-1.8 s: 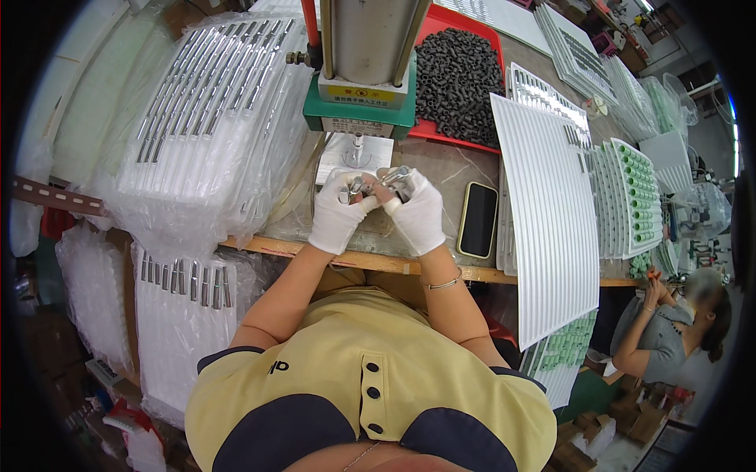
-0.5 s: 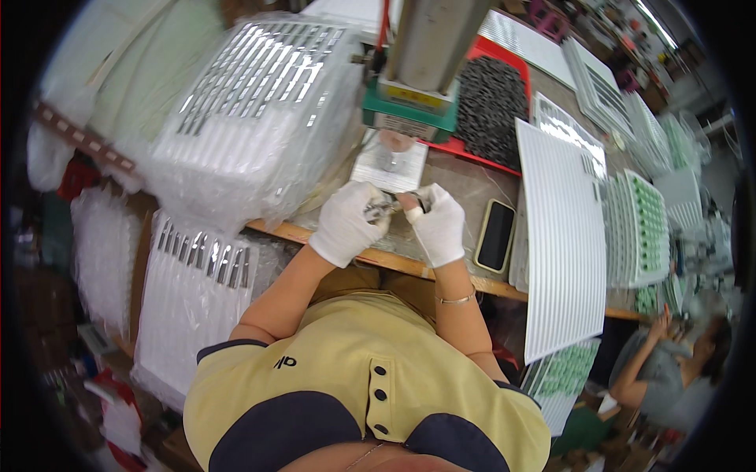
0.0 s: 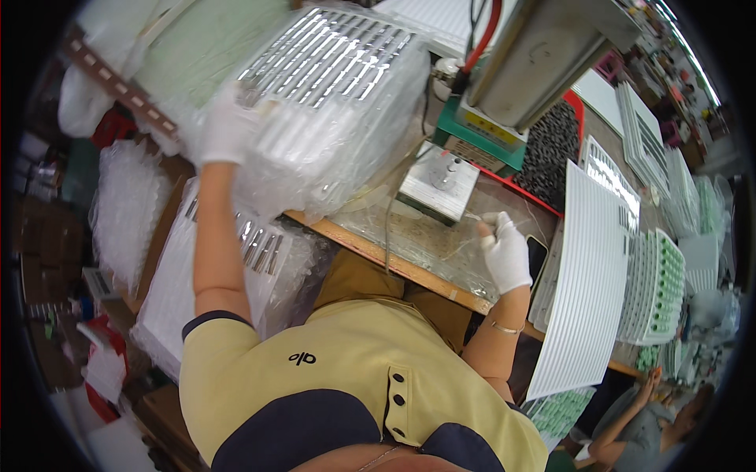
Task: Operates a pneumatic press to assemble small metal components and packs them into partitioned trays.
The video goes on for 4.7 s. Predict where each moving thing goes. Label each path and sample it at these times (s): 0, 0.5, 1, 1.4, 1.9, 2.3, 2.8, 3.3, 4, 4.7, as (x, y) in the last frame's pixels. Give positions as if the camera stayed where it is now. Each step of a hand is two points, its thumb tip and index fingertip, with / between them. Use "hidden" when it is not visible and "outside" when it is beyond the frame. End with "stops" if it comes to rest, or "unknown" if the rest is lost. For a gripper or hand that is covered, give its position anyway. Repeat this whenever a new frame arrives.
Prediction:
metal tweezers: (478, 219) (507, 175) (488, 198) (482, 209) (624, 236) (605, 230) (558, 217) (464, 227) (441, 182) (439, 230)
bunch of shiny silver tubes: (244, 94) (231, 100) (436, 190) (444, 203) (424, 189) (434, 196) (444, 206) (433, 212) (396, 163) (393, 210)
small silver sleeve: hidden hidden hidden hidden hidden (624, 236) (572, 216) (465, 214) hidden hidden
left hand: (272, 107)/(250, 98) (251, 111)/(251, 104) (446, 206)/(439, 191) (453, 211)/(446, 196) (443, 204)/(438, 185) (451, 215)/(450, 197) (458, 221)/(453, 206) (450, 228)/(441, 209) (414, 176)/(407, 168) (391, 204)/(384, 189)
right hand: (479, 225)/(485, 222) (510, 179)/(512, 177) (499, 206)/(501, 199) (491, 214)/(494, 213) (626, 243)/(627, 246) (622, 245)/(624, 249) (561, 219)/(566, 215) (451, 226)/(466, 211) (435, 192)/(451, 180) (427, 230)/(438, 219)

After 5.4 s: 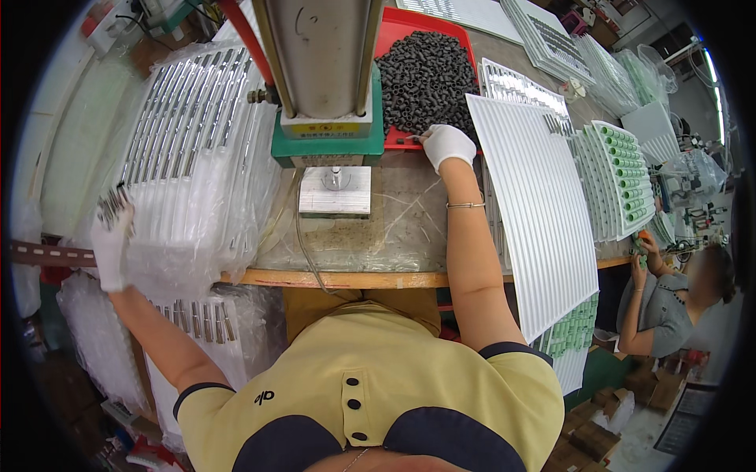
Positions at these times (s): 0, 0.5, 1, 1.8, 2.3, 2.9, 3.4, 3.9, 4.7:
metal tweezers: (418, 138) (403, 156) (388, 193) (549, 124) (505, 146) (387, 208) (371, 180) (341, 171) (347, 269)
bunch of shiny silver tubes: (113, 204) (340, 198) (343, 211) (321, 208) (336, 197) (329, 214) (319, 173) (300, 181) (291, 303)
small silver sleeve: hidden hidden hidden hidden (562, 125) (377, 197) hidden hidden hidden
small black plastic insert: (402, 140) (381, 162) (366, 198) hidden hidden hidden hidden hidden hidden
left hand: (129, 209)/(126, 203) (349, 207)/(339, 195) (352, 214)/(347, 201) (340, 215)/(332, 199) (353, 212)/(348, 196) (358, 222)/(347, 206) (341, 189)/(321, 165) (321, 190)/(309, 184) (298, 316)/(284, 300)
right hand: (423, 139)/(430, 139) (416, 160)/(414, 157) (399, 196)/(397, 190) (547, 125)/(549, 126) (564, 117)/(571, 120) (372, 214)/(379, 196) (361, 187)/(372, 178) (341, 183)/(349, 165) (337, 275)/(333, 253)

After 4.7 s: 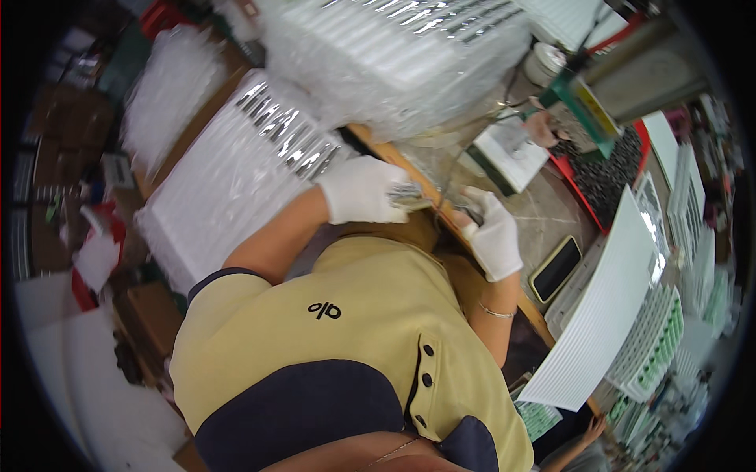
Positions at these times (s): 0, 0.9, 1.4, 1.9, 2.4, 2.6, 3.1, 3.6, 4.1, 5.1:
metal tweezers: (470, 214) (493, 210) (488, 205) (503, 211) (500, 216) (501, 212) (511, 225) (514, 224) (547, 229) (577, 185)
bunch of shiny silver tubes: (408, 196) (279, 188) (276, 182) (273, 191) (280, 177) stops
left hand: (403, 212)/(397, 190) (298, 203)/(274, 180) (294, 190)/(279, 173) (245, 164)/(245, 156) (278, 175)/(256, 156) (274, 170)/(251, 151) (305, 147)/(290, 122) (307, 145)/(294, 116) (342, 31)/(337, 25) (496, 152)/(501, 143)
right hand: (460, 211)/(469, 193) (479, 208)/(482, 196) (477, 204)/(480, 193) (494, 212)/(495, 202) (489, 214)/(493, 204) (489, 213)/(492, 202) (501, 221)/(505, 212) (502, 218)/(506, 208) (543, 227)/(548, 223) (578, 191)/(577, 192)

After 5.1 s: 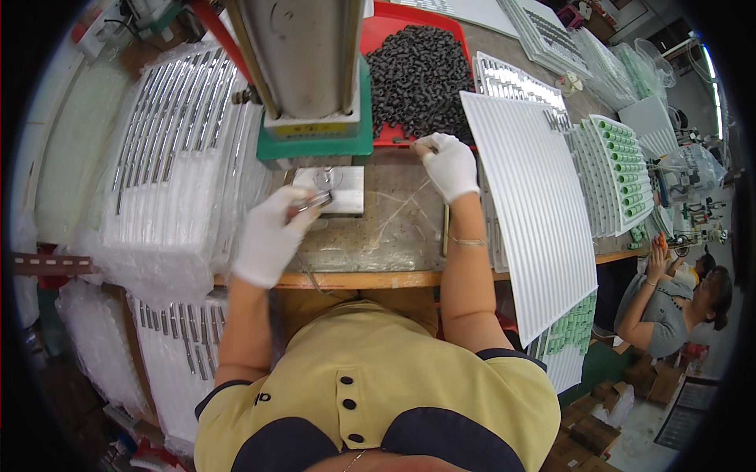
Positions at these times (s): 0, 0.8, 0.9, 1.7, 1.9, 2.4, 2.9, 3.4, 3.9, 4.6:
metal tweezers: (416, 144) (549, 130) (551, 128) (440, 162) (405, 194) (395, 203) (365, 213) (335, 171) (368, 227) (433, 146)
bunch of shiny silver tubes: (312, 203) (346, 207) (355, 203) (351, 203) (332, 197) (351, 208) (344, 212) (278, 177) (330, 237) (165, 163)
small silver sleeve: hidden (553, 123) (552, 122) (448, 143) (405, 182) (389, 193) (360, 202) hidden hidden hidden
left hand: (311, 211)/(309, 197) (352, 217)/(350, 198) (357, 220)/(356, 200) (358, 216)/(354, 199) (344, 209)/(337, 195) (359, 214)/(354, 198) (358, 224)/(345, 204) (293, 180)/(286, 171) (346, 247)/(338, 235) (173, 168)/(158, 165)
right hand: (421, 149)/(422, 149) (547, 131)/(552, 132) (548, 129)/(553, 130) (449, 152)/(454, 144) (388, 199)/(394, 188) (377, 206)/(384, 192) (351, 217)/(361, 197) (330, 179)/(344, 174) (344, 241)/(345, 218) (438, 151)/(438, 146)

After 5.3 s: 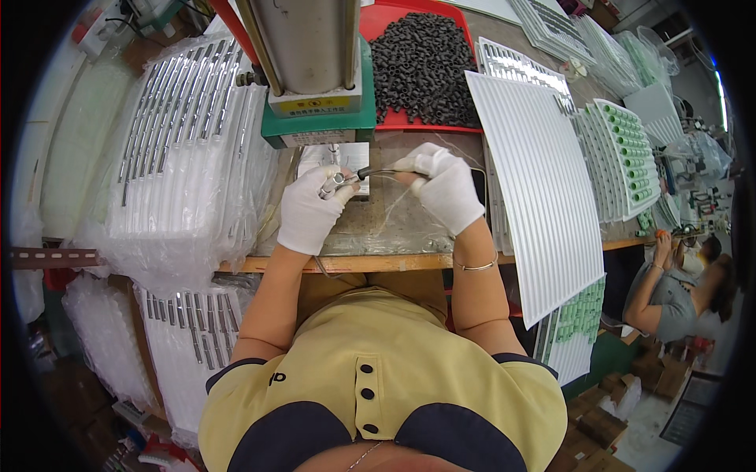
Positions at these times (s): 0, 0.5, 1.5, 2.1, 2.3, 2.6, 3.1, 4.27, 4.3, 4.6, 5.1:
metal tweezers: (392, 172) (473, 95) hidden (371, 202) (377, 205) (360, 161) (367, 177) (429, 134) (431, 127) (422, 120) (431, 117)
bunch of shiny silver tubes: (339, 182) (331, 192) (341, 189) (334, 210) (338, 208) (323, 159) (308, 196) (117, 202) (118, 197) (111, 210) (330, 210)
left hand: (354, 188)/(346, 176) (341, 198)/(348, 192) (358, 198)/(352, 182) (360, 213)/(352, 200) (367, 212)/(353, 194) (332, 174)/(323, 160) (325, 198)/(321, 193) (124, 200)/(114, 203) (123, 199)/(114, 202) (122, 205)/(125, 205) (347, 221)/(342, 207)
right hand: (405, 174)/(402, 166) (490, 105)/(484, 98) (574, 100)/(580, 100) (364, 206)/(369, 187) (360, 211)/(366, 193) (357, 166)/(363, 152) (353, 185)/(370, 159) (439, 137)/(440, 136) (438, 131)/(438, 130) (439, 127)/(433, 124) (439, 125)/(438, 123)

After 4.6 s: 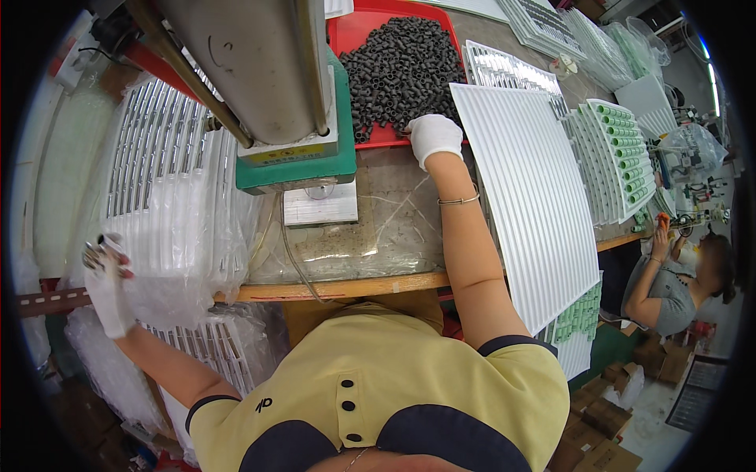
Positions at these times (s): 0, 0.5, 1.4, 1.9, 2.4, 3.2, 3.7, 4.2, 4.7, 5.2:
metal tweezers: (406, 131) (416, 127) (400, 126) (401, 130) (404, 130) (392, 127) (391, 177) (461, 151) (553, 107) (580, 83)
bunch of shiny silver tubes: (100, 251) (317, 238) (318, 225) (320, 218) (324, 211) (327, 213) (342, 197) (346, 205) (366, 197) (364, 198)
small black plastic insert: hidden hidden hidden hidden hidden (381, 133) (372, 185) hidden hidden hidden
left hand: (111, 246)/(114, 244) (335, 248)/(329, 233) (336, 234)/(329, 224) (339, 226)/(331, 216) (341, 218)/(332, 207) (343, 219)/(334, 210) (360, 204)/(352, 194) (364, 219)/(362, 206) (386, 209)/(379, 194) (383, 210)/(378, 194)
right hand: (424, 138)/(419, 134) (425, 135)/(424, 133) (409, 129)/(410, 129) (414, 129)/(417, 131) (413, 128)/(417, 130) (406, 136)/(404, 131) (402, 177)/(401, 174) (481, 157)/(477, 152) (558, 116)/(566, 120) (574, 81)/(581, 85)

